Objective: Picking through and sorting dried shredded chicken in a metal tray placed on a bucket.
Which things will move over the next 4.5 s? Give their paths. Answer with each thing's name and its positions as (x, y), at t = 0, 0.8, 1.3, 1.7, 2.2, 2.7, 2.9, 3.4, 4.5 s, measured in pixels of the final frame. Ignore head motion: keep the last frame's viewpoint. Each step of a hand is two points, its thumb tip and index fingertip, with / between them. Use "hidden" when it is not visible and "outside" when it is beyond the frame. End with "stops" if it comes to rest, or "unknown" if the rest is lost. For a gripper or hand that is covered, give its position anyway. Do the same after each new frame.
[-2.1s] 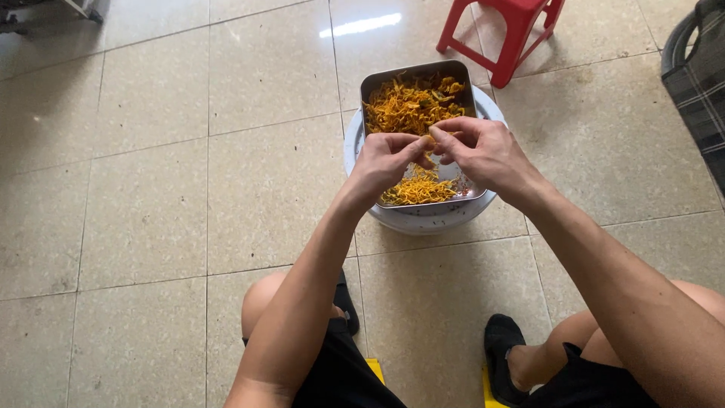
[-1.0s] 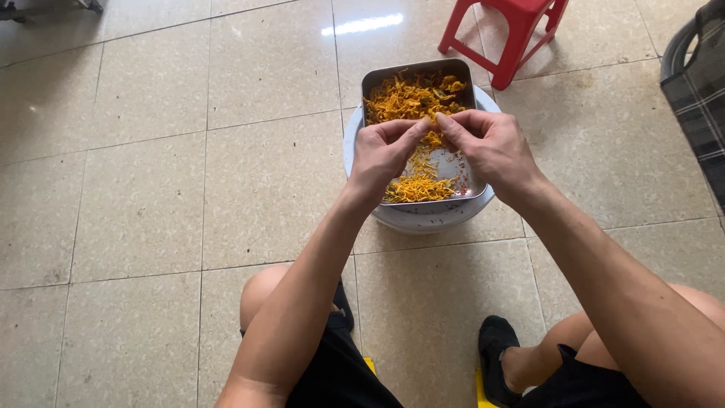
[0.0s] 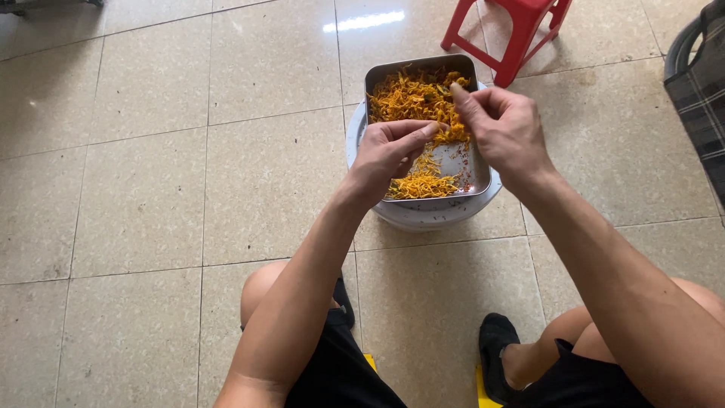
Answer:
small clump of dried shredded chicken: (441, 127) (432, 118) (436, 122) (430, 124) (439, 112) (434, 119) (434, 124) (430, 129) (416, 138)
left hand: (431, 127)/(440, 128) (423, 119)/(432, 121) (429, 125)/(434, 122) (424, 124)/(427, 127) (426, 120)/(436, 115) (429, 125)/(432, 120) (432, 132)/(435, 125) (425, 132)/(426, 128) (418, 138)/(415, 136)
right hand: (456, 99)/(455, 120) (444, 115)/(444, 125) (445, 113)/(445, 124) (463, 99)/(458, 112) (448, 109)/(441, 122) (443, 115)/(445, 116) (439, 120)/(443, 120) (445, 115)/(446, 128) (447, 119)/(449, 123)

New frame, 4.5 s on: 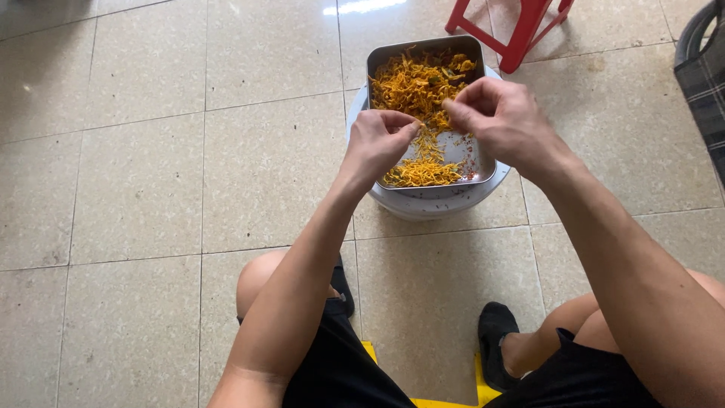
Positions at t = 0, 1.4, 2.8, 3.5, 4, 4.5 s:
small clump of dried shredded chicken: (419, 124) (440, 107) (439, 110) (430, 107) (433, 107) (435, 112)
left hand: (421, 124)/(418, 122) (432, 110)/(441, 115) (438, 116)/(440, 113) (425, 108)/(428, 107) (433, 113)/(436, 111) (433, 116)/(434, 117)
right hand: (452, 104)/(454, 108) (448, 101)/(452, 99) (443, 105)/(445, 111) (460, 94)/(454, 106) (439, 108)/(442, 111) (437, 104)/(439, 118)

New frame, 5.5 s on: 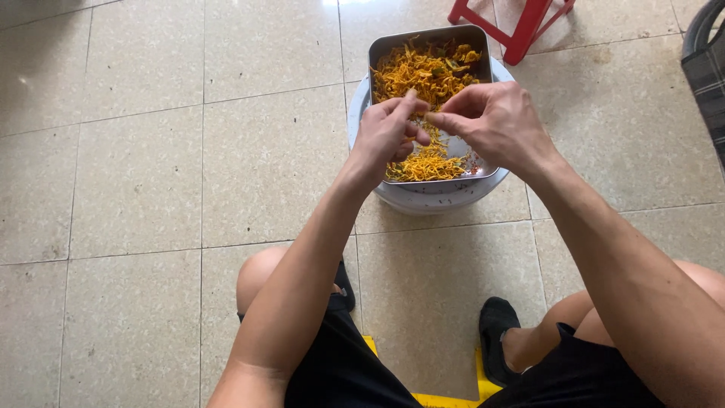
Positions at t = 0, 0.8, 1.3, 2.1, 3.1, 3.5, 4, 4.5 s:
small clump of dried shredded chicken: (425, 116) (431, 92) (451, 119) (441, 108) (434, 102) (424, 96) stops
left hand: (414, 95)/(424, 110) (422, 91)/(436, 100) (442, 119)/(449, 120) (432, 109)/(440, 111) (430, 110)/(438, 106) (418, 96)/(422, 96) (425, 99)/(430, 91) (425, 99)/(428, 92)
right hand: (437, 120)/(450, 115) (454, 87)/(455, 98) (453, 83)/(460, 92) (451, 83)/(451, 90) (443, 99)/(444, 103) (459, 79)/(456, 91) (449, 90)/(451, 106) (453, 88)/(454, 88)

